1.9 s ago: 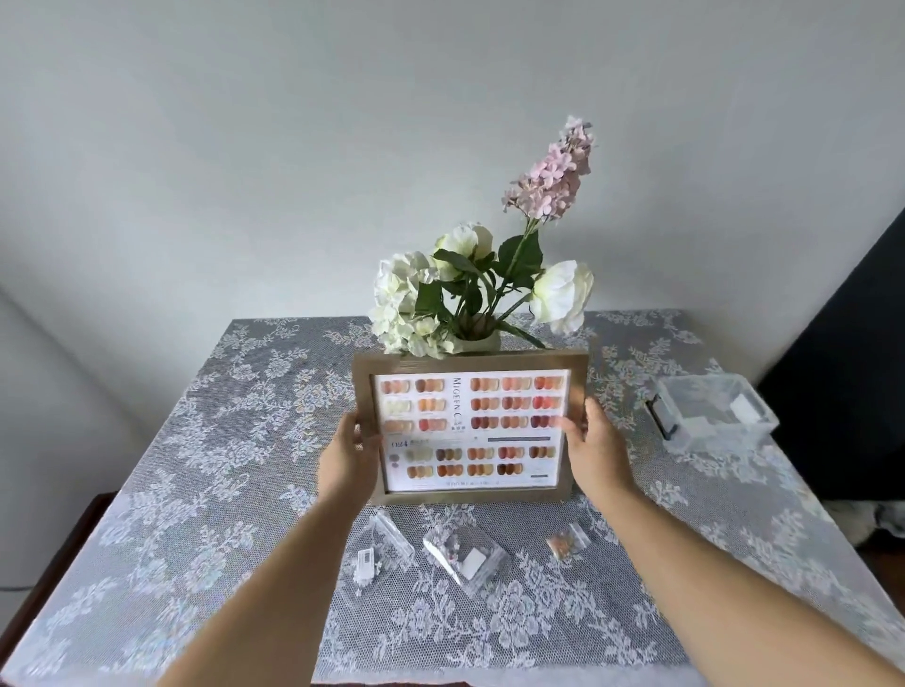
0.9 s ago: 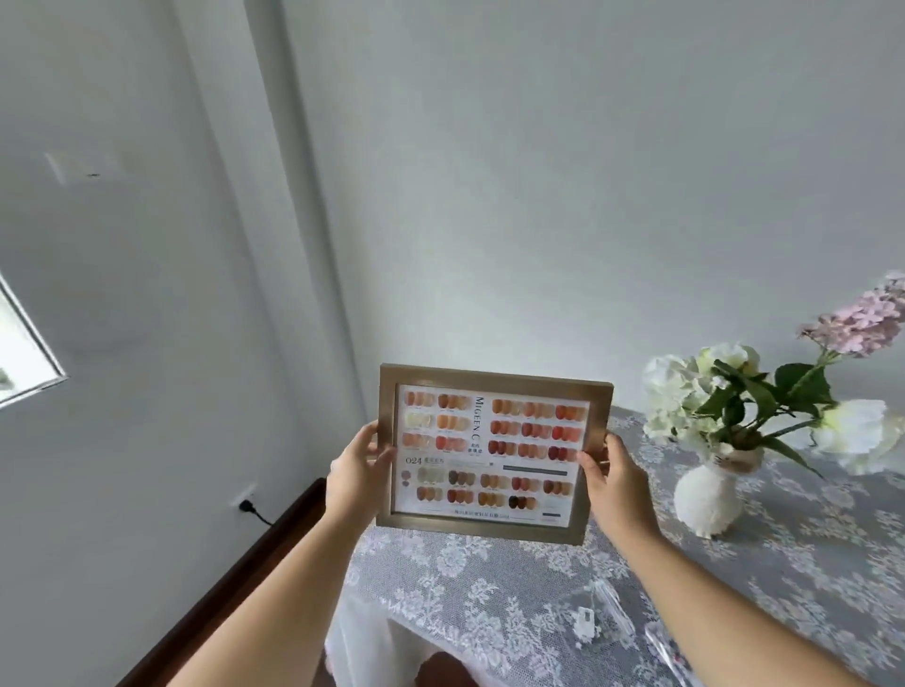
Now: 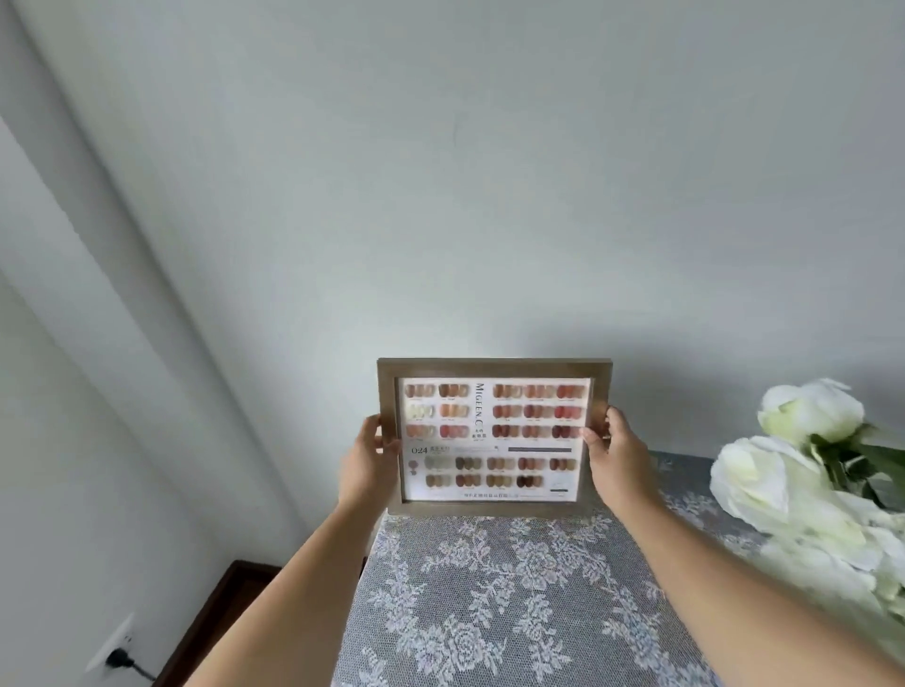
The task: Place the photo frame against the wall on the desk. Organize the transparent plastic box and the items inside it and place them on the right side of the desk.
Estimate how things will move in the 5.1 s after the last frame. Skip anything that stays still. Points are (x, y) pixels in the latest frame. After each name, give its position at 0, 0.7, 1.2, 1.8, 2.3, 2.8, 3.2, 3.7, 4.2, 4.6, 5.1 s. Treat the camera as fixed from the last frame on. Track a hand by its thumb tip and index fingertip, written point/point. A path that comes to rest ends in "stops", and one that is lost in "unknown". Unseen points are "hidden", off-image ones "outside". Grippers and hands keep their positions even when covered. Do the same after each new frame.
photo frame with nail color chart: (492, 439) (515, 436) (510, 433) (503, 426) (491, 410) stops
left hand: (391, 443)/(395, 426) (426, 420)/(430, 409) (433, 425)/(423, 404) (455, 460)/(431, 419) outside/(616, 647) outside outside outside outside outside outside
right hand: (585, 429)/(589, 418) (582, 422)/(588, 417) (572, 428)/(589, 407) (593, 470)/(619, 430) outside outside outside outside outside outside outside

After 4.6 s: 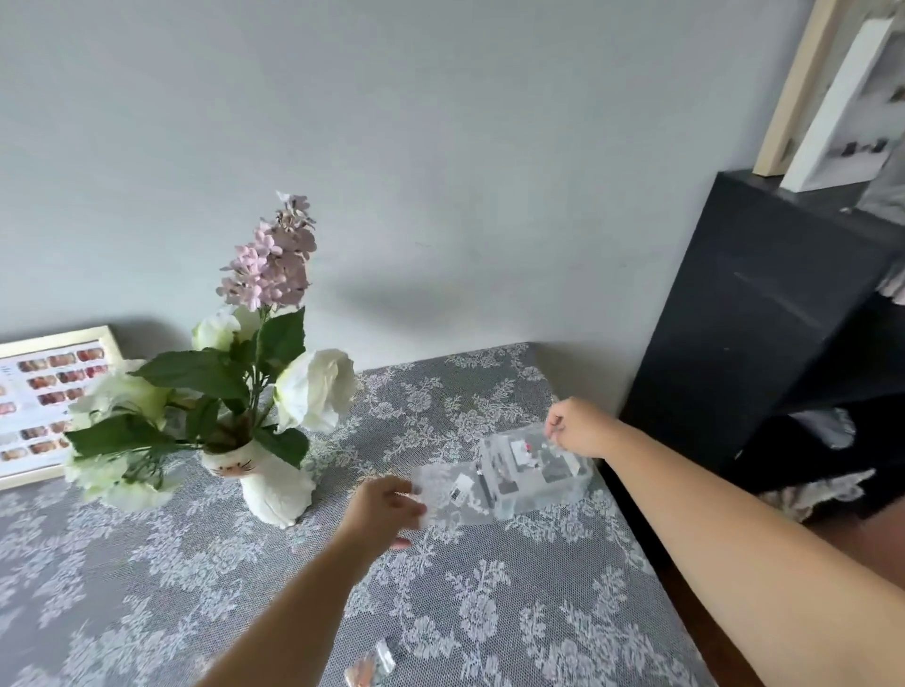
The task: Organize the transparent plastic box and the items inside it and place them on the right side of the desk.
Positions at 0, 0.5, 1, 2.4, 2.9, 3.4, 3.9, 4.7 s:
tiny bag of orange pieces: (368, 666) (368, 666) hidden (390, 646) (373, 658) (501, 458) hidden hidden
left hand: (415, 514)/(417, 498) (428, 500)/(425, 485) (502, 464)/(494, 450) (392, 644)/(394, 620) (387, 621)/(386, 616) (487, 435)/(490, 438) (516, 453)/(516, 430) (488, 512)/(458, 445)
right hand: (567, 433)/(549, 441) (552, 455)/(543, 445) (588, 465)/(575, 444) (493, 518)/(483, 427) (494, 519)/(482, 428) (550, 490)/(558, 420) (556, 490)/(566, 431) (537, 452)/(549, 407)

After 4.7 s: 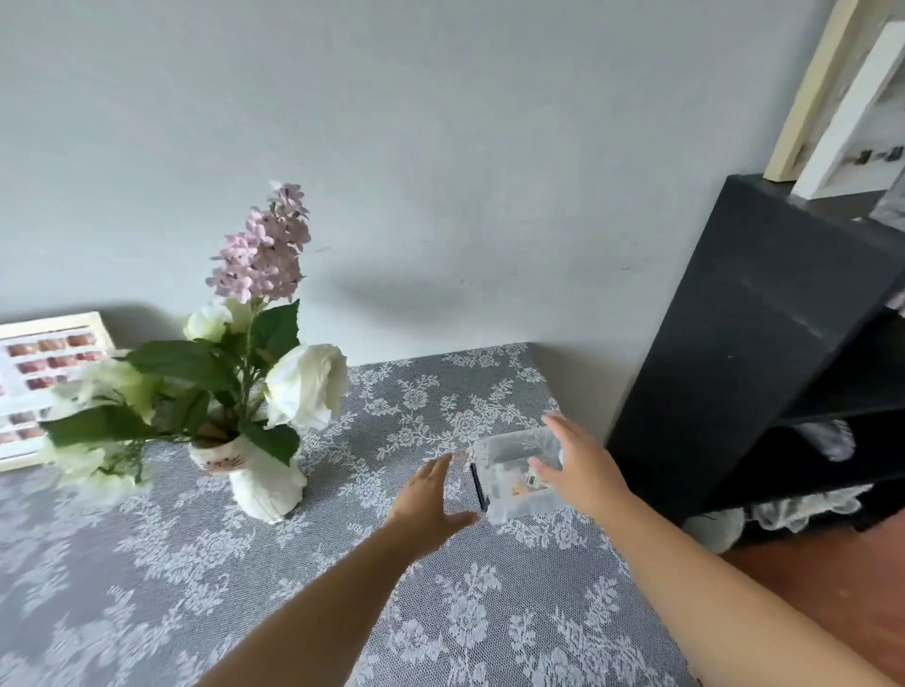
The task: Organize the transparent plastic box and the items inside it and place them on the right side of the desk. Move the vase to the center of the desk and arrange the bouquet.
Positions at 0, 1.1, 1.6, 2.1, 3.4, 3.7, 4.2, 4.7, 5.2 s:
transparent plastic box: (516, 475) (523, 454) stops
white ceramic vase: (259, 479) (265, 478) (269, 443) (275, 403) (236, 409) stops
bouquet of white and pink flowers: (219, 371) (264, 368) (266, 336) (272, 309) (222, 309) (221, 303) (230, 301) (213, 301) (224, 302)
left hand: (477, 516)/(449, 447) (253, 517)/(245, 496) (255, 478)/(244, 443) (261, 431)/(252, 414) (164, 418)/(121, 389) (150, 350)/(96, 296) (186, 337)/(142, 308) (182, 336)/(152, 314) (180, 339)/(153, 326)
right hand: (529, 457)/(543, 411) (250, 511)/(282, 456) (264, 475)/(289, 424) (261, 429)/(288, 390) (300, 365)/(326, 331) (272, 312)/(327, 272) (266, 312)/(273, 278) (232, 326)/(225, 291) (225, 263)/(253, 262)

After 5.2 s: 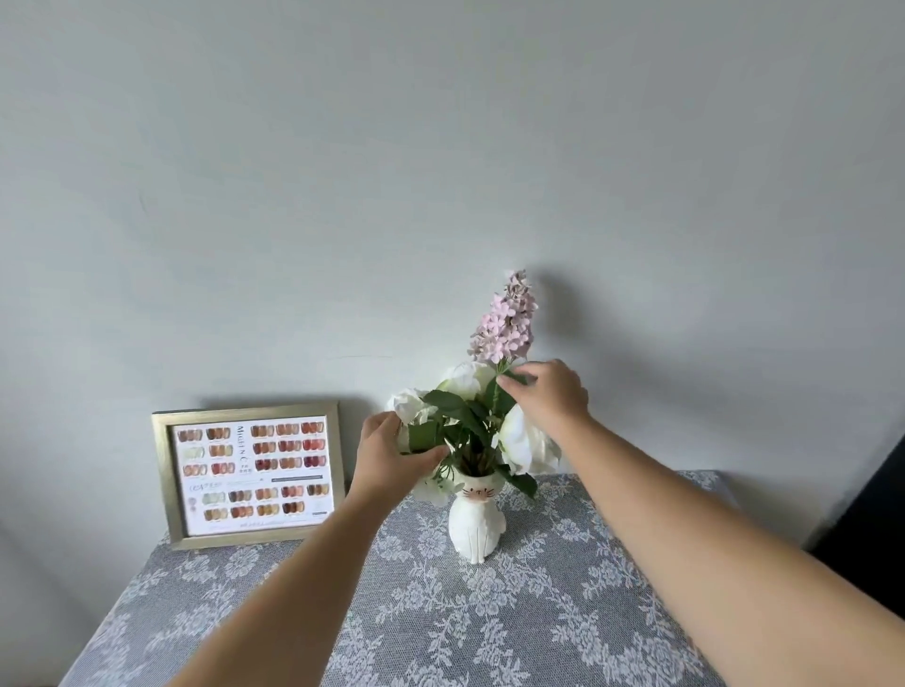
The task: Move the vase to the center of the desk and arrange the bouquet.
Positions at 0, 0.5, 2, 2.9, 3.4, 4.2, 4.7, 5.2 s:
left hand: (449, 449)/(421, 431) (449, 444)/(412, 415) (449, 435)/(433, 415) (464, 457)/(434, 409) (449, 470)/(446, 464) (404, 419)/(416, 398) (420, 400)/(406, 389) (432, 405)/(422, 406)
right hand: (497, 378)/(509, 376) (493, 403)/(506, 405) (493, 445)/(502, 408) (458, 448)/(475, 407) (486, 441)/(492, 427) (515, 392)/(517, 397) (481, 397)/(497, 395) (501, 396)/(513, 396)

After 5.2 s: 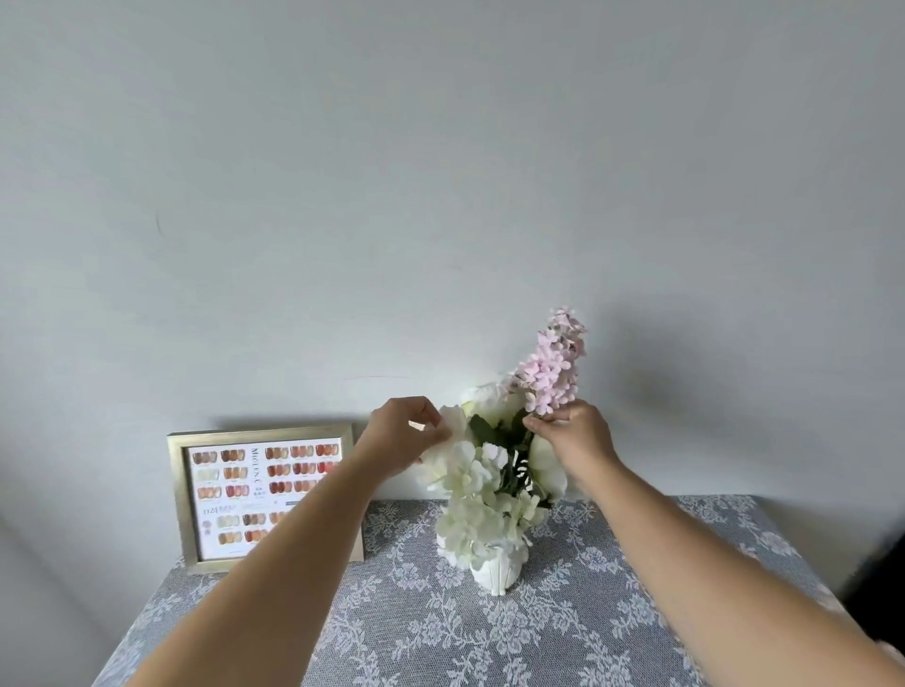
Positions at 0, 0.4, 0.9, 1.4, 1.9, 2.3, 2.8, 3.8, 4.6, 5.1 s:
left hand: (449, 431)/(439, 432) (429, 421)/(424, 420) (490, 405)/(490, 396) (496, 425)/(489, 424) (511, 421)/(475, 380) (500, 416)/(476, 411) (502, 448)/(495, 440) (491, 436)/(455, 396) (492, 442)/(477, 398) (484, 456)/(484, 408)
right hand: (522, 420)/(535, 420) (527, 429)/(536, 434) (521, 425)/(529, 430) (523, 423)/(530, 429) (522, 424)/(531, 431) (523, 422)/(533, 428) (527, 413)/(532, 416) (523, 404)/(529, 428) (526, 405)/(541, 438) (515, 404)/(524, 437)

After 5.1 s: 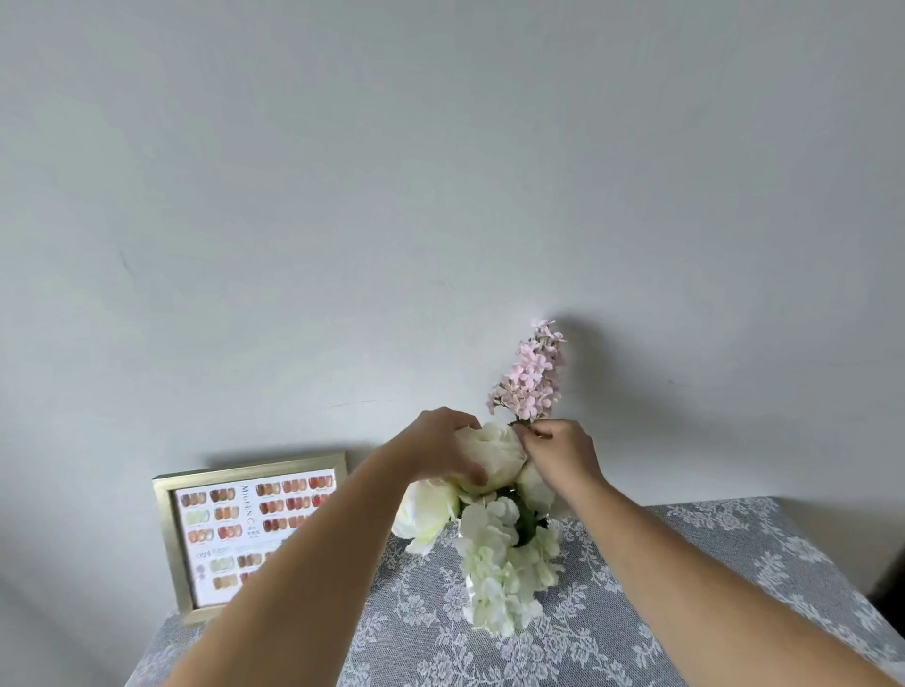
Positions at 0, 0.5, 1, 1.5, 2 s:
left hand: (483, 482)/(481, 429) (487, 484)/(476, 423) (482, 481)/(463, 438) (485, 472)/(463, 428) (482, 467)/(453, 418)
right hand: (513, 423)/(525, 458) (515, 425)/(529, 458) (506, 444)/(523, 438) (502, 436)/(517, 440) (504, 435)/(514, 433)

